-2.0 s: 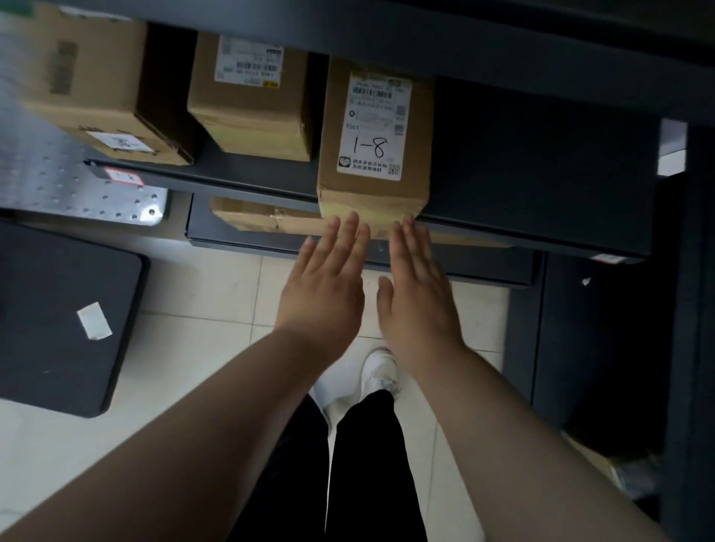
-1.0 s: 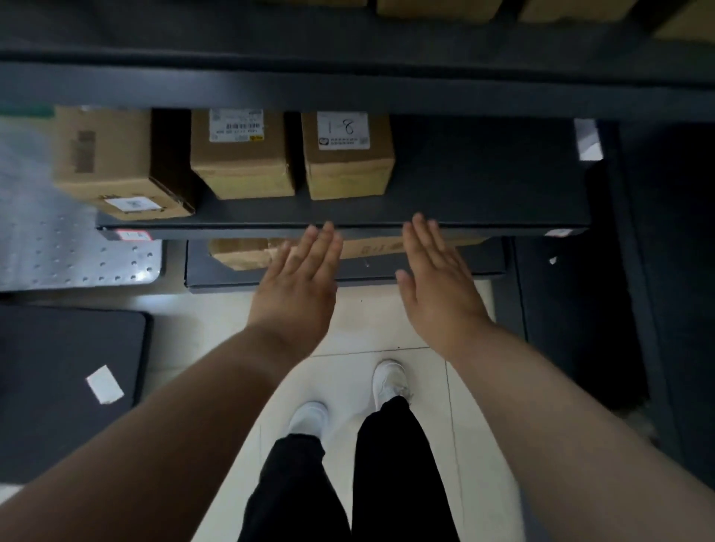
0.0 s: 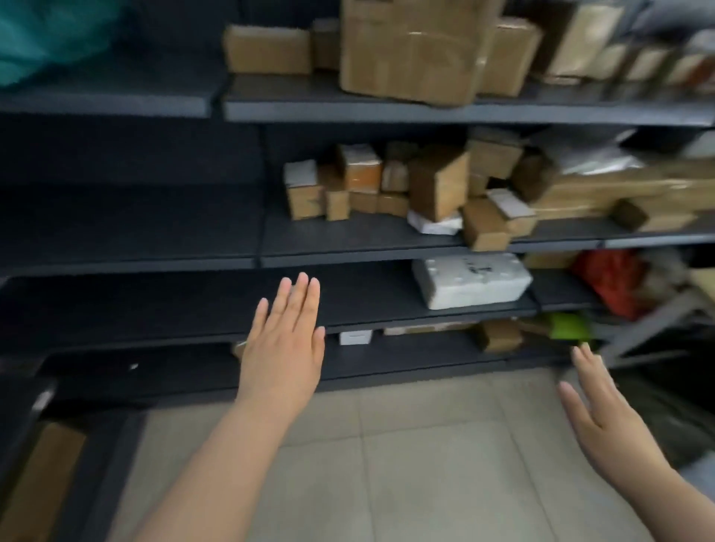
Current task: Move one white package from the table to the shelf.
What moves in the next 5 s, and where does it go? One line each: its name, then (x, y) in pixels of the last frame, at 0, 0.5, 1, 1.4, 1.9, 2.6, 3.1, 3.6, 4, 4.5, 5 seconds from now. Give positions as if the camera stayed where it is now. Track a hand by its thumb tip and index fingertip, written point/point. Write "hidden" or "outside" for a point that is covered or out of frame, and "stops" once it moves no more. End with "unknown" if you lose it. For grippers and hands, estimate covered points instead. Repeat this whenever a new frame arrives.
left hand: (322, 319)/(308, 272) (678, 382)/(678, 340) outside outside outside outside outside outside outside outside outside
right hand: (558, 392)/(569, 349) outside outside outside outside outside outside outside outside outside outside

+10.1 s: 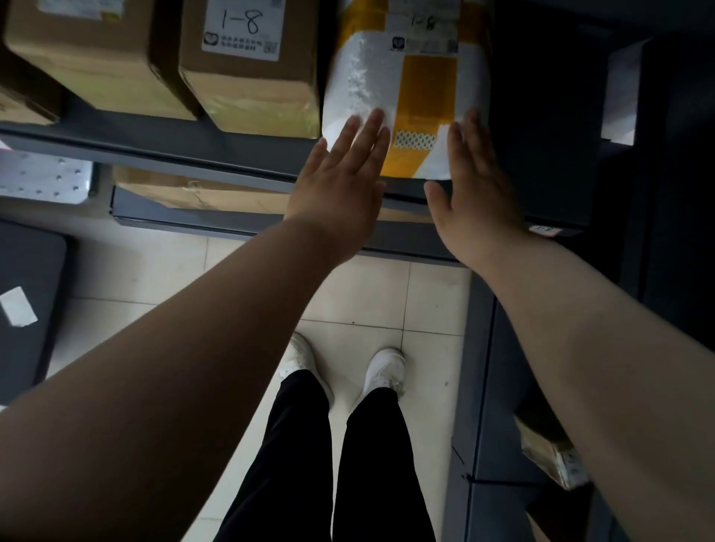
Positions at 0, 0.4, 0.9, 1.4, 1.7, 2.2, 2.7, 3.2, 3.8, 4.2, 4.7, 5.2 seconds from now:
white package with orange tape and dotted patch: (408, 80) (404, 89) (410, 123) stops
left hand: (378, 175)/(380, 114) (383, 210)/(382, 150) (414, 320)/(393, 146) unknown
right hand: (431, 177)/(458, 114) (423, 210)/(446, 145) (485, 357)/(559, 212) unknown

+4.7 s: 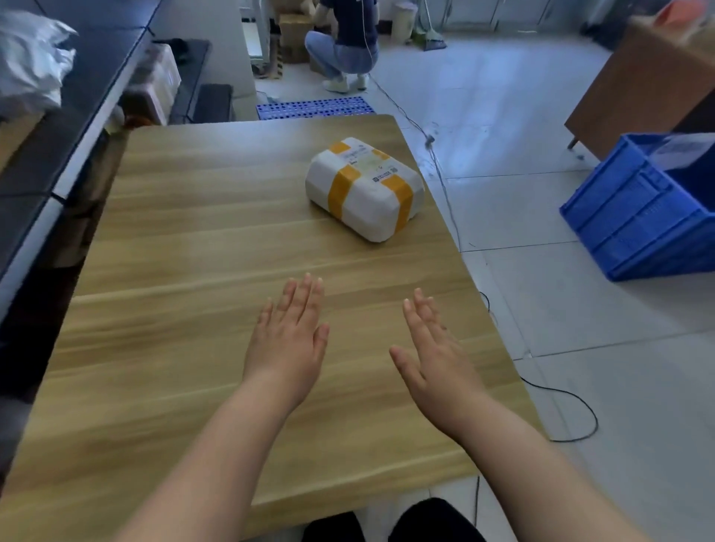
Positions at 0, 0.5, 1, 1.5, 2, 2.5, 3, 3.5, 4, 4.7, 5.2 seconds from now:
white package with orange tape cross: (364, 189) (364, 189) (361, 179) (332, 202) (286, 309) (260, 316) outside hidden hidden hidden hidden
left hand: (323, 314)/(311, 270) (306, 305)/(289, 275) (270, 349)/(241, 332) (289, 313)/(263, 290) (274, 332)/(224, 316) (237, 361)/(197, 347) outside unknown
right hand: (390, 343)/(404, 291) (377, 261)/(386, 228) (355, 208)/(361, 186) (353, 201)/(364, 180) (315, 344)/(327, 319) (306, 341)/(318, 301) outside unknown

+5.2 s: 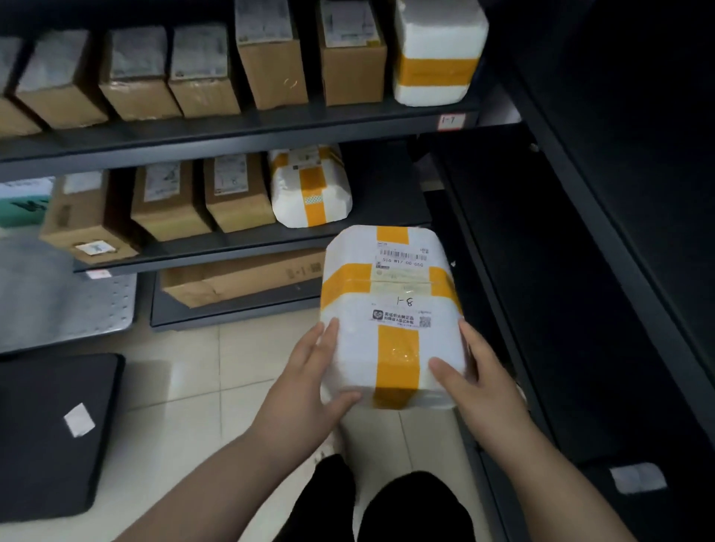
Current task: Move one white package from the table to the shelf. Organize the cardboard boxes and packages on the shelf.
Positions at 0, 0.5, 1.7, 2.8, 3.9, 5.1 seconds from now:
white package with orange tape cross: (391, 315) (399, 213) (389, 167) (364, 150) (364, 150) hidden
left hand: (360, 390)/(334, 314) (387, 249)/(371, 211) (379, 213)/(383, 179) (172, 115)/outside unknown
right hand: (427, 363)/(454, 312) (426, 235)/(438, 213) (407, 193)/(411, 169) (305, 5)/outside outside unknown

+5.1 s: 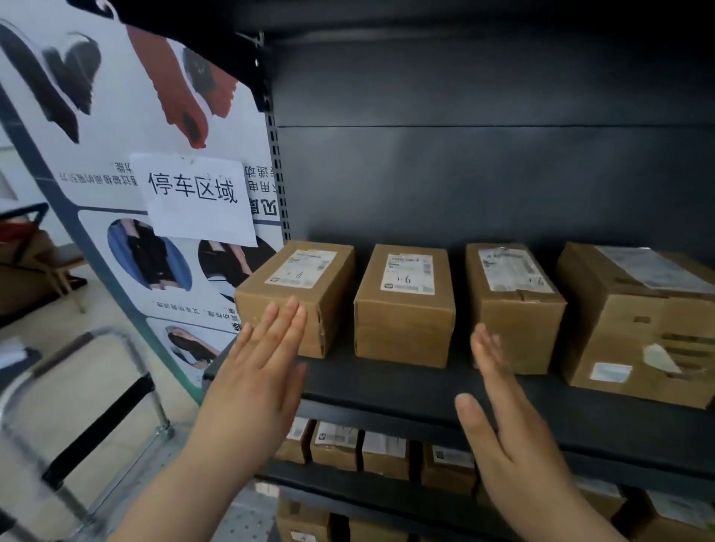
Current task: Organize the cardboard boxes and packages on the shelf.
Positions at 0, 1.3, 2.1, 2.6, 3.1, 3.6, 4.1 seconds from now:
wide cardboard box marked 1-6: (297, 293) (299, 277) (294, 281) stops
medium cardboard box marked 1-6: (404, 304) (400, 287) (403, 285) (384, 290) stops
narrow taped cardboard box marked 1-6: (514, 304) (514, 304) (508, 279) (504, 274) (520, 283) (533, 280) (540, 283)
tall cardboard box with torn tape: (642, 322) (642, 322) (642, 322) (642, 322) (641, 292) (633, 296) (633, 296)
left hand: (305, 364)/(302, 304) (312, 292)/(310, 279) (421, 302)/(434, 266) (500, 300)/(505, 275) (528, 310)/(527, 288) (558, 298)/(556, 268) (671, 312)/(675, 275)
right hand: (459, 398)/(475, 326) (380, 306)/(384, 283) (482, 313)/(505, 282) (593, 287)/(626, 255) (601, 290)/(631, 239) (714, 304)/outside outside

